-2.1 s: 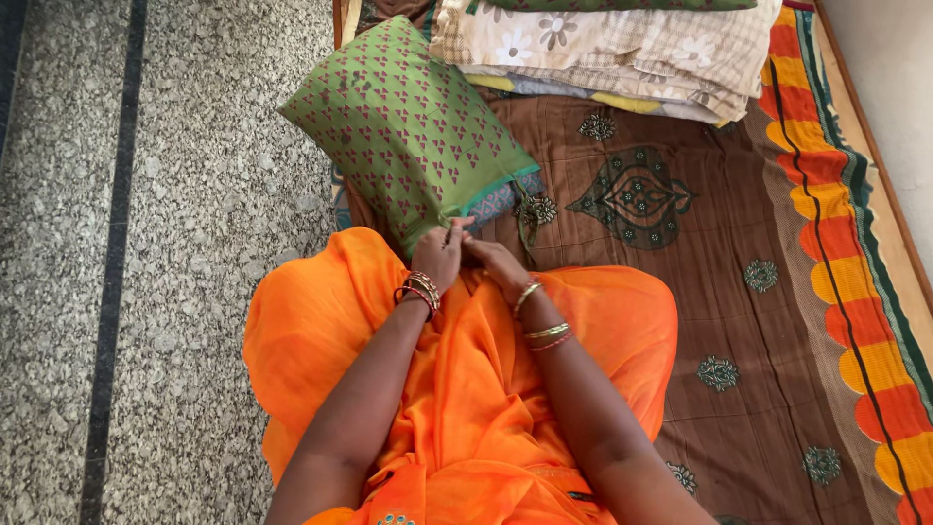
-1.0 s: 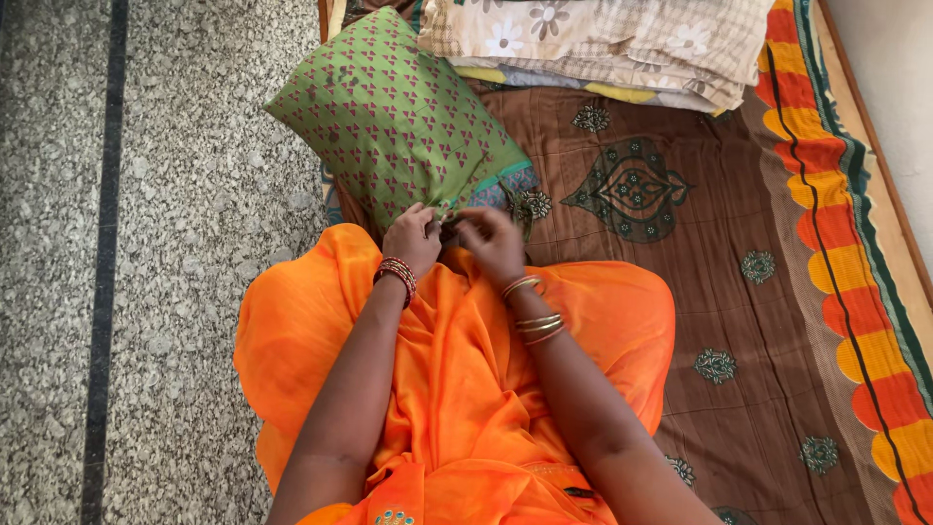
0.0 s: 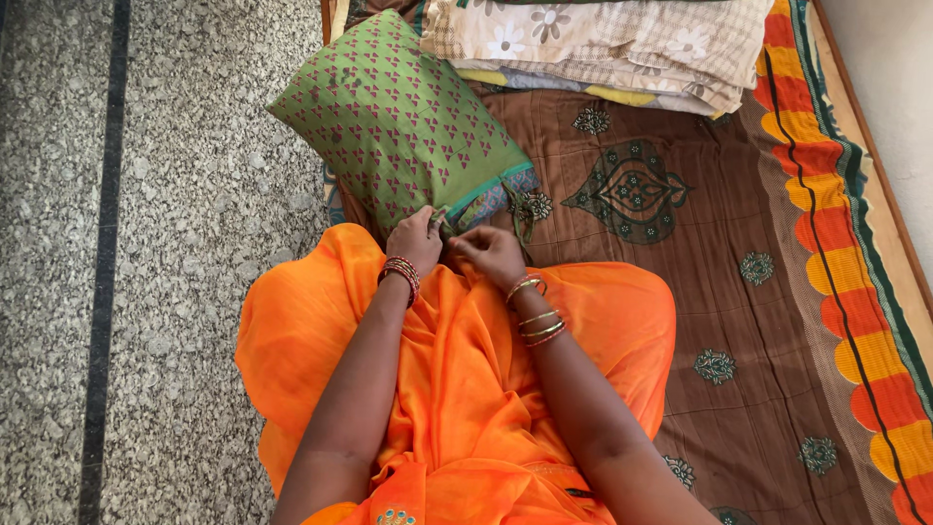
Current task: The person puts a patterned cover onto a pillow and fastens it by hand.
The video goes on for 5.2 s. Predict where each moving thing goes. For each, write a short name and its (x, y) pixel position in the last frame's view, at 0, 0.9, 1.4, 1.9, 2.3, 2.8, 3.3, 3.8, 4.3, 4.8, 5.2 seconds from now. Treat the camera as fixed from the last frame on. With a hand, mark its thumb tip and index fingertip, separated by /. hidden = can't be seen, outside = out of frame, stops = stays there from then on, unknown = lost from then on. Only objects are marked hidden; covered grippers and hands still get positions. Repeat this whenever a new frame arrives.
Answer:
left hand: (438, 221)/(433, 224) (445, 211)/(450, 209) (430, 205)/(432, 208) (439, 247)/(434, 250) (425, 231)/(421, 233) (443, 230)/(434, 230) (436, 217)/(430, 220) (437, 220)/(444, 229) (440, 223)/(447, 223) stops
right hand: (455, 240)/(461, 238) (449, 251)/(455, 244) (448, 248)/(457, 245) (460, 249)/(462, 243) (475, 257)/(473, 253) (468, 252)/(466, 245) (461, 247)/(458, 243) (457, 218)/(450, 213) (516, 209)/(522, 198) (451, 243)/(453, 244) (478, 207)/(467, 208)

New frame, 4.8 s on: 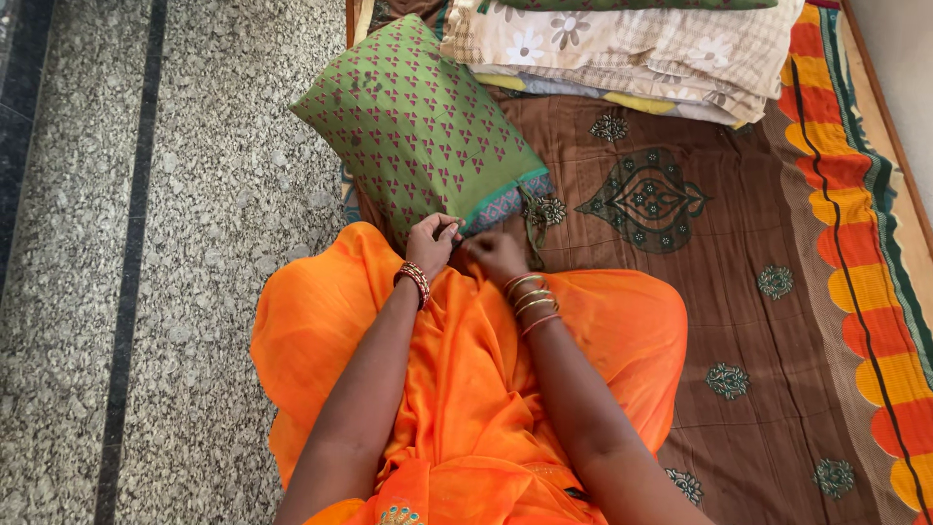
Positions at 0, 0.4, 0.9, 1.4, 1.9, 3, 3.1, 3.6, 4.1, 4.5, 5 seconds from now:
left hand: (454, 225)/(460, 226) (461, 226)/(464, 227) (466, 233)/(468, 231) (466, 232)/(452, 210) (451, 220)/(449, 222) (456, 233)/(450, 228) (456, 227)/(451, 225) (456, 221)/(455, 222) (459, 223)/(457, 223) (460, 226)/(457, 223) (440, 216)/(438, 217)
right hand: (464, 246)/(466, 247) (492, 211)/(481, 212) (472, 228)/(465, 217) (471, 226)/(467, 217) (464, 230)/(458, 225) (469, 224)/(470, 216) (473, 223)/(478, 214) (462, 236)/(471, 232) (466, 236)/(465, 236) (470, 226)/(469, 237) (478, 255)/(487, 255)

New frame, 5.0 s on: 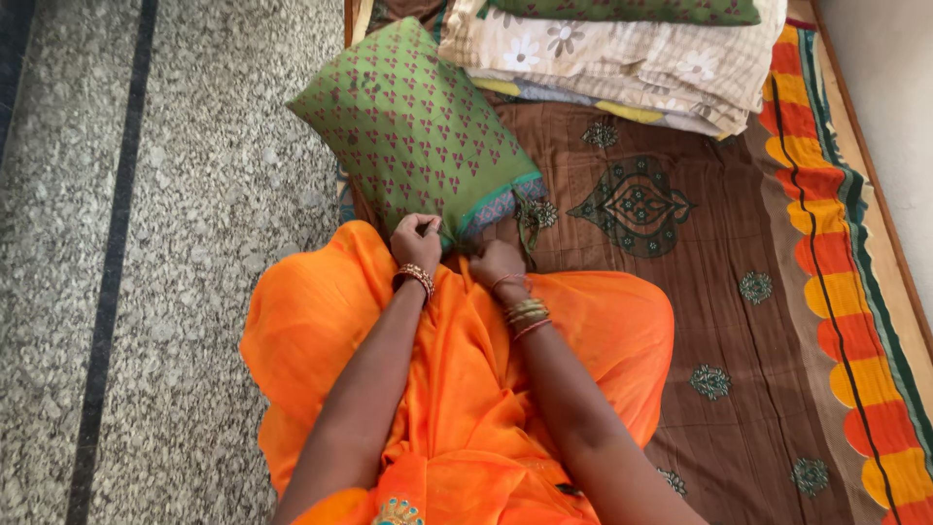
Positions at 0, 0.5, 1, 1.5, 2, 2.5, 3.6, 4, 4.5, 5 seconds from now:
pillow in green patterned cover: (414, 131) (417, 135) (416, 125) (427, 141) (430, 143) (430, 144) (426, 146) (421, 140) (412, 142) (418, 146)
left hand: (434, 220)/(431, 221) (475, 193)/(477, 187) (510, 193)/(520, 170) (495, 230)/(506, 213) (512, 251)/(519, 240) (505, 226)/(507, 227) (509, 223)/(504, 226) (496, 235)/(503, 225) (499, 224)/(489, 224) (504, 214)/(488, 222)
right hand: (470, 260)/(479, 261) (524, 218)/(543, 211) (520, 198)/(521, 205) (523, 249)/(536, 255) (519, 234)/(529, 233) (516, 234)/(516, 240) (507, 247)/(505, 256) (536, 190)/(517, 193) (505, 235)/(501, 233) (512, 252)/(515, 256)

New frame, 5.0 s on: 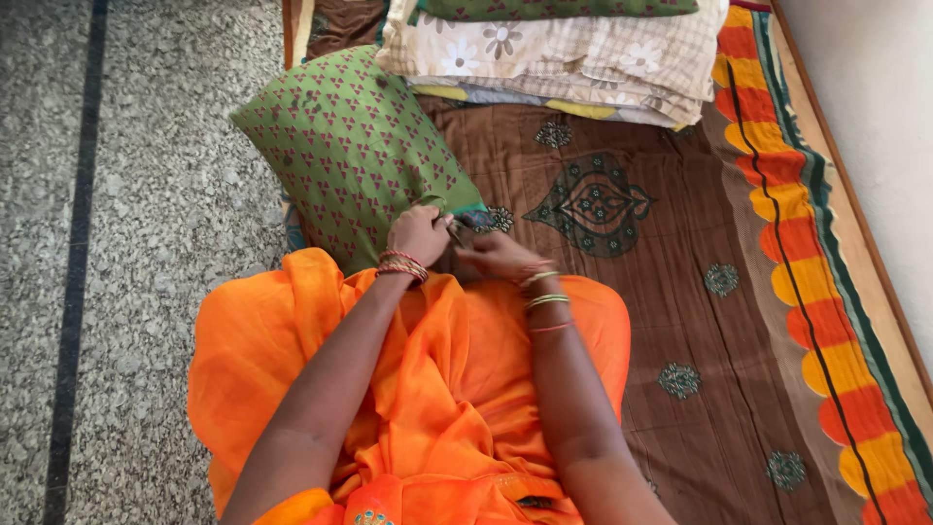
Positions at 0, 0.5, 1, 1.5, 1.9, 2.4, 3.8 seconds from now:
left hand: (451, 217)/(437, 227) (459, 217)/(447, 224) (405, 188)/(407, 189) (456, 232)/(468, 220) (451, 219)/(456, 216) (455, 217)/(447, 221) (449, 214)/(447, 213)
right hand: (465, 255)/(472, 258) (457, 244)/(459, 241) (476, 262)/(497, 250) (466, 243)/(465, 244) (467, 239)/(465, 243) (476, 214)/(481, 229) (467, 222)/(469, 207)

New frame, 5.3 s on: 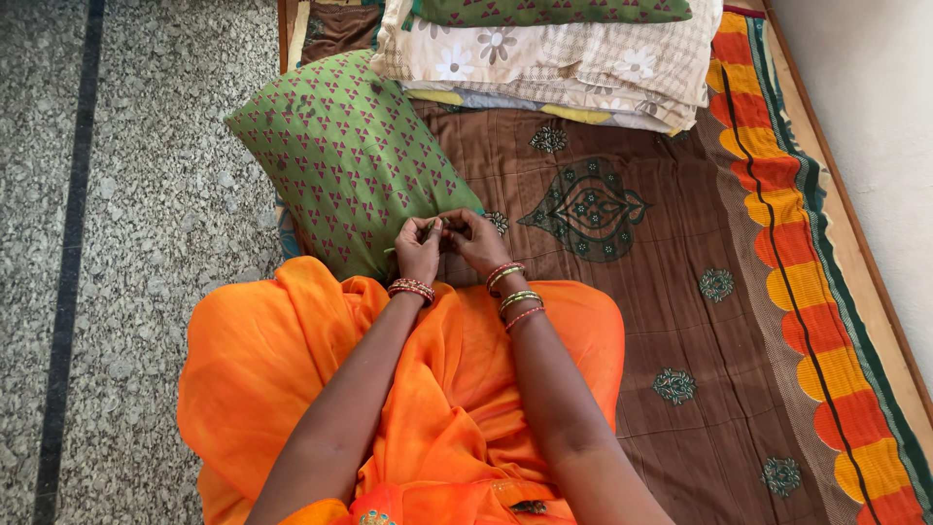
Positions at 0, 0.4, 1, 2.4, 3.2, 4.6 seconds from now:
left hand: (439, 220)/(436, 226) (445, 227)/(437, 229) (441, 243)/(452, 228) (445, 232)/(450, 222) stops
right hand: (446, 231)/(441, 220) (450, 226)/(448, 223) (456, 227)/(456, 221) (482, 218)/(480, 214) (460, 235)/(464, 236) (467, 236)/(468, 236)

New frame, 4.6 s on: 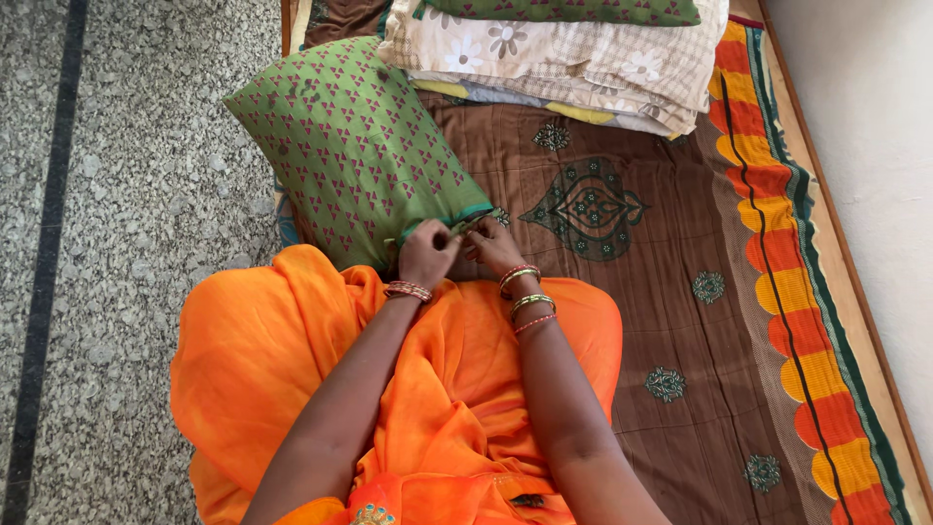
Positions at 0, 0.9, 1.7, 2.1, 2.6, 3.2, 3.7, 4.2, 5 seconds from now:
pillow in green patterned cover: (357, 150) (356, 144) (363, 148) (369, 155) (389, 167) (381, 191) (370, 239) (251, 351) (41, 318)
left hand: (453, 232)/(445, 236) (441, 223)/(447, 218) (372, 201)/(354, 185) (432, 238)/(423, 216) (460, 285)/(454, 279) (388, 250)/(331, 241) (421, 246)/(418, 228) (293, 309)/(299, 235) outside/(22, 328)
right hand: (469, 233)/(469, 233) (468, 247)/(475, 247) (524, 215)/(538, 202) (478, 220)/(497, 211) (487, 250)/(480, 249) (469, 258)/(467, 253) (473, 231)/(465, 221) outside/(81, 460) (252, 110)/(242, 86)

